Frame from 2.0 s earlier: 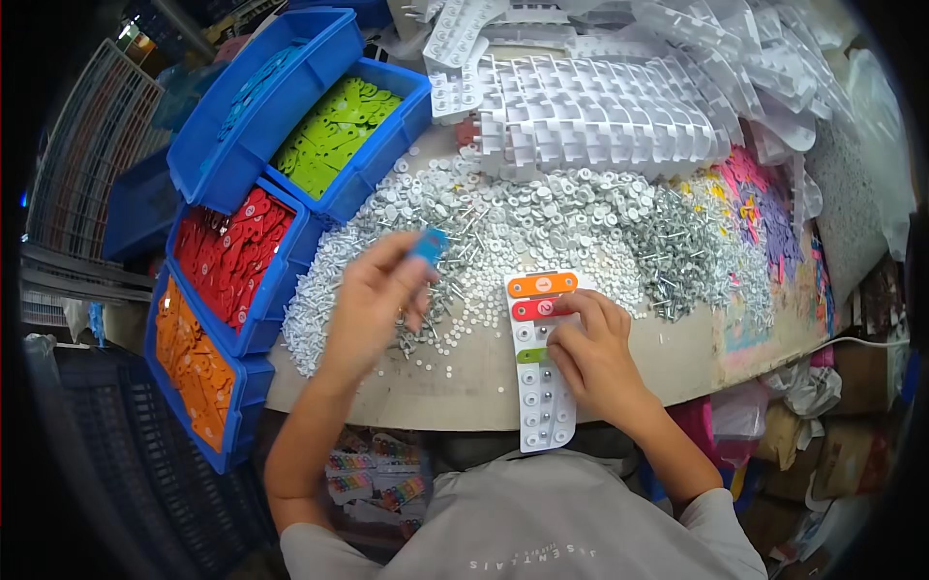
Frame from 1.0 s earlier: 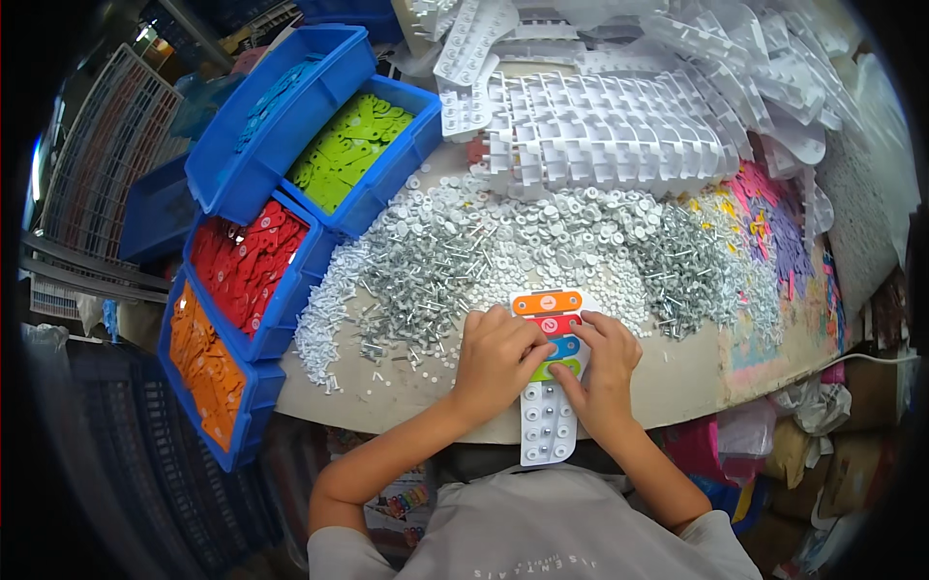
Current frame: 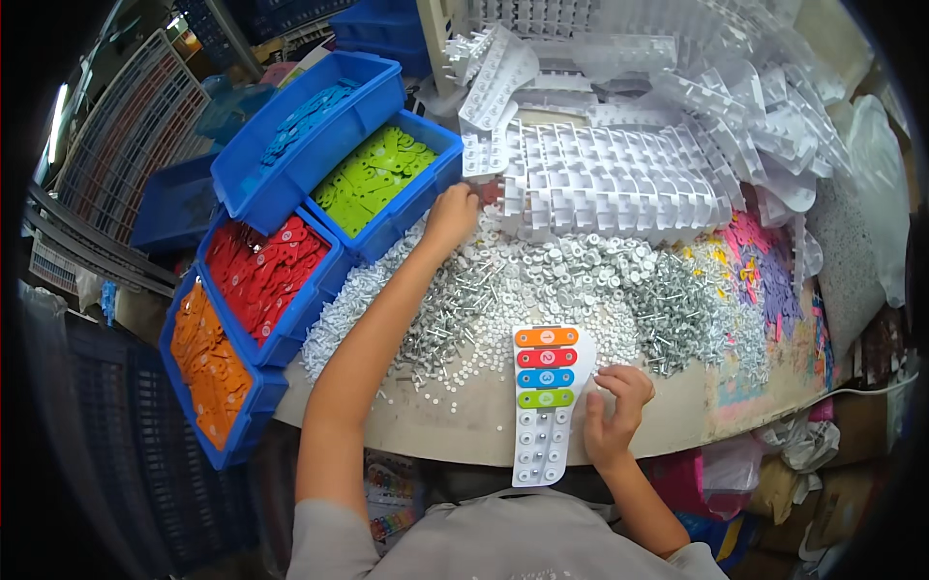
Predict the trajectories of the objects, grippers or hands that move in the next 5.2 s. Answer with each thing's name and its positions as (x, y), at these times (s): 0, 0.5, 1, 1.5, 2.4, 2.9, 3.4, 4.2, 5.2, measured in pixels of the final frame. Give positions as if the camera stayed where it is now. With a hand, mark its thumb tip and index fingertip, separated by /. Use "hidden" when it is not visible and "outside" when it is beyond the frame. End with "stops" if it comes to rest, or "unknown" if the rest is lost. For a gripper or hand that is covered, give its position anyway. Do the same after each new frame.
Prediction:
salmon xylophone key: hidden hidden (473, 248) (530, 360) (525, 408) (547, 413) stops
yellow xylophone key: hidden hidden hidden hidden (634, 387) (632, 398) (634, 428) (593, 420) (543, 433)
left hand: (475, 194)/(473, 190) (489, 205)/(476, 201) (475, 264)/(460, 269) (526, 369)/(532, 362) (517, 409)/(520, 406) (539, 418)/(544, 407) (547, 418)/(538, 415) (541, 413)/(533, 402) (522, 438)/(500, 395)
right hand: (590, 393)/(599, 381) (594, 385)/(597, 378) (733, 279)/(732, 273) (721, 264)/(731, 265) (630, 407)/(638, 392) (638, 405)/(643, 401) (637, 416)/(638, 416) (596, 427)/(597, 413) (562, 438)/(575, 430)

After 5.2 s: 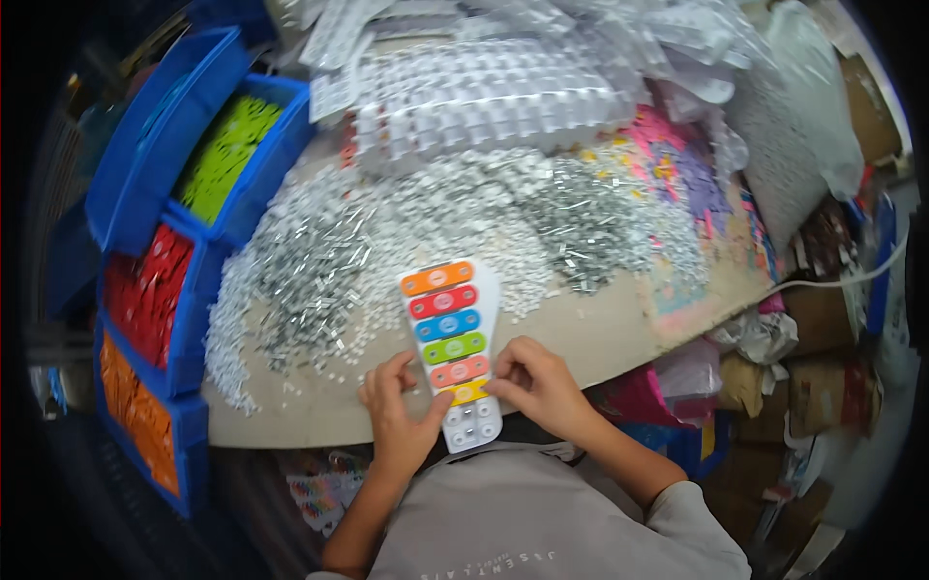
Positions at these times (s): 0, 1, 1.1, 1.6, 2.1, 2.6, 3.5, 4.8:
pink xylophone key: hidden (707, 221) (712, 223) (526, 365) (472, 440) (470, 415) stops
left hand: (449, 396)/(410, 357) (388, 376)/(387, 374) (387, 377)/(384, 374) (430, 410)/(430, 409) (473, 441)/(465, 438) (460, 415)/(436, 401) (391, 395)/(388, 390) (470, 430)/(443, 390)
right hand: (491, 388)/(503, 376) (707, 229)/(708, 230) (712, 229)/(715, 231) (550, 360)/(545, 348) (488, 436)/(487, 421) (487, 408)/(501, 400) (712, 231)/(717, 226) (500, 423)/(515, 408)

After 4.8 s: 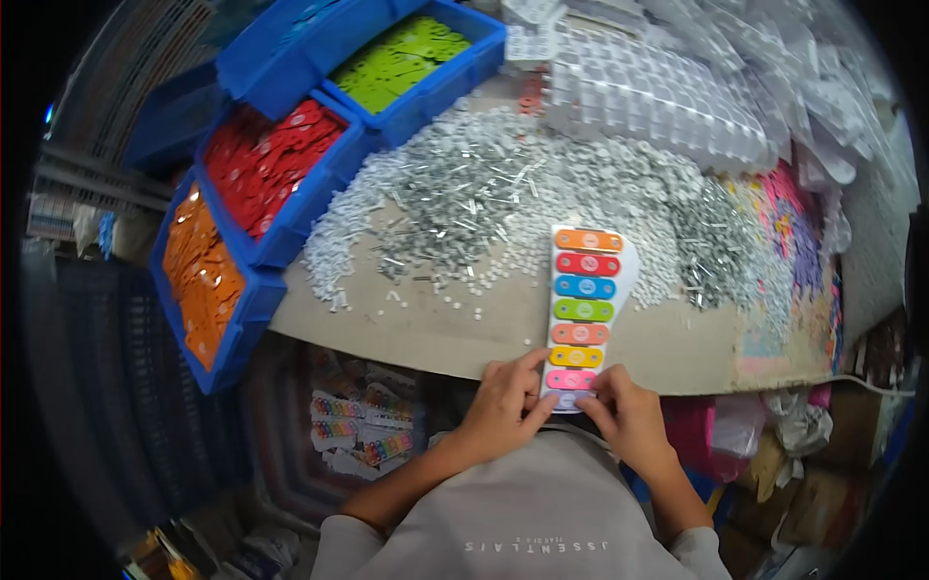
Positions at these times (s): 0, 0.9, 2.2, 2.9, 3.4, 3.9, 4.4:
left hand: (553, 398)/(547, 349) (330, 304)/(325, 308) (561, 235)/(563, 237) (580, 237)/(559, 241) (516, 253)/(504, 236) (369, 211)/(367, 207) (435, 233)/(430, 226)
right hand: (582, 401)/(602, 390) (672, 339)/(671, 337) (622, 242)/(625, 239) (611, 245)/(621, 264) (742, 275)/(740, 279) (755, 328)/(756, 330) (669, 299)/(670, 302)

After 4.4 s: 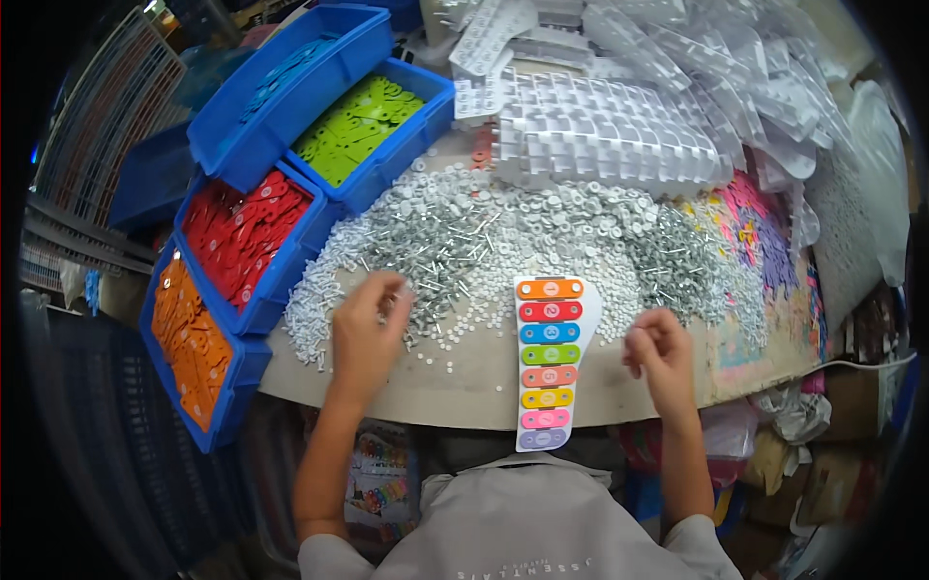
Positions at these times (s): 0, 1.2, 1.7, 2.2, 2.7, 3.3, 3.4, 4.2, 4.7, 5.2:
small white pin: hidden hidden hidden hidden hidden (598, 324) (583, 325) (574, 332) stops
left hand: (404, 295)/(399, 289) (542, 308)/(523, 296) (535, 302)/(517, 286) (356, 262)/(351, 259) (389, 285)/(387, 281) (522, 331)/(528, 330) (525, 329)/(529, 330) (544, 332)/(529, 306) (511, 321)/(499, 293) (354, 271)/(350, 270)
right hand: (636, 331)/(637, 333) (579, 307)/(592, 299) (603, 298)/(612, 283) (735, 307)/(739, 300) (736, 309)/(739, 309) (610, 324)/(615, 320) (593, 327)/(596, 322) (571, 330)/(586, 299) (635, 310)/(654, 276) (734, 317)/(737, 316)

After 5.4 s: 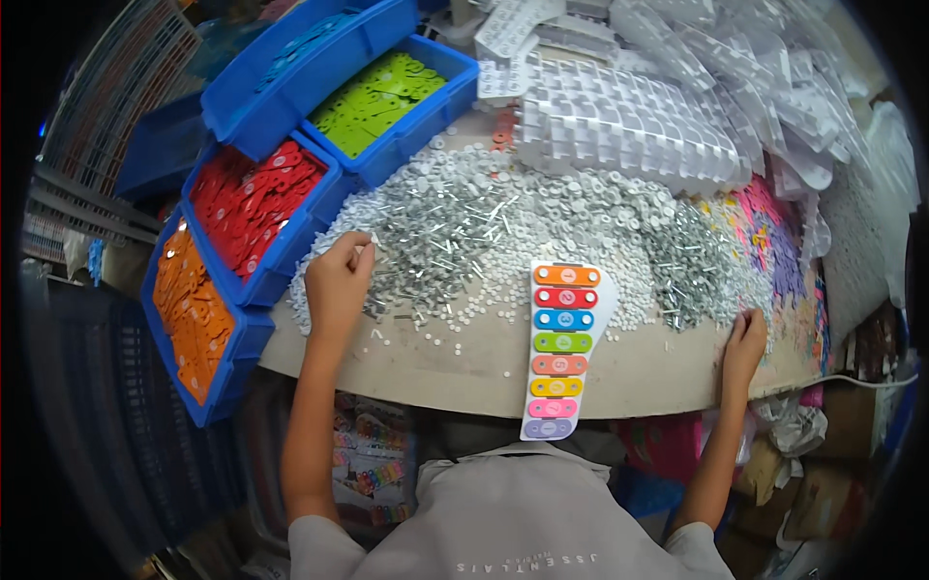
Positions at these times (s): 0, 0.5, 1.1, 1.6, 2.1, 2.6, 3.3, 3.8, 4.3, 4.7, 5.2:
small white pin: (372, 238) (544, 345) stops
left hand: (370, 251)/(368, 248) (527, 356)/(532, 346) (547, 340)/(531, 308) (547, 340)/(533, 325) (358, 266)/(356, 261) (358, 265)/(352, 264) (527, 370)/(531, 365) (542, 364)/(530, 339) (559, 363)/(554, 327) (553, 362)/(545, 323) (341, 276)/(340, 270)
right hand: (743, 316)/(745, 319) (606, 347)/(606, 348) (590, 341)/(598, 347) (585, 338)/(584, 340) (756, 322)/(762, 311) (753, 317)/(755, 322) (594, 367)/(596, 370) (588, 365)/(590, 368) (575, 366)/(574, 379) (592, 356)/(589, 368) (754, 335)/(761, 320)

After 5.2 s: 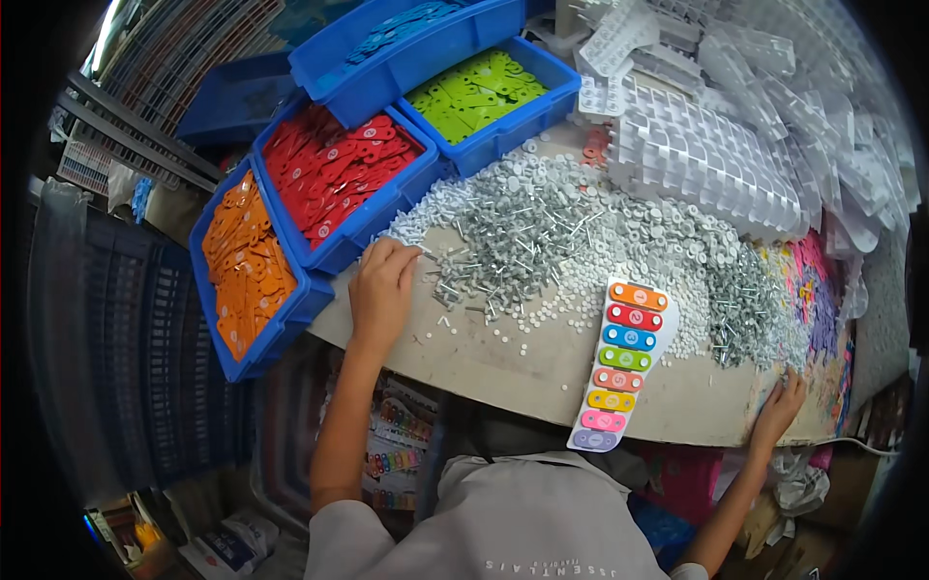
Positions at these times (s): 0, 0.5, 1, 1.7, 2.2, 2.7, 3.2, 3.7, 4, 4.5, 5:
small white pin: hidden hidden (538, 338) (595, 396) stops
small white pin: hidden hidden hidden hidden hidden hidden hidden hidden (664, 410) (615, 434) (613, 428)
left hand: (414, 259)/(413, 254) (418, 255)/(421, 248) (514, 340)/(512, 330) (584, 404)/(586, 383) (591, 399)/(586, 361) (584, 398)/(582, 358) (438, 304)/(436, 301) (417, 257)/(413, 255) (418, 255)/(413, 251) (563, 413)/(567, 404) (574, 426)/(579, 422)
right hand: (783, 383)/(792, 369) (784, 375)/(787, 374) (752, 378)/(754, 369) (623, 412)/(633, 408) (616, 406)/(616, 394) (624, 397)/(621, 399) (769, 376)/(771, 371) (772, 378)/(768, 382) (669, 411)/(671, 415) (625, 445)/(626, 448) (619, 433)/(623, 439)

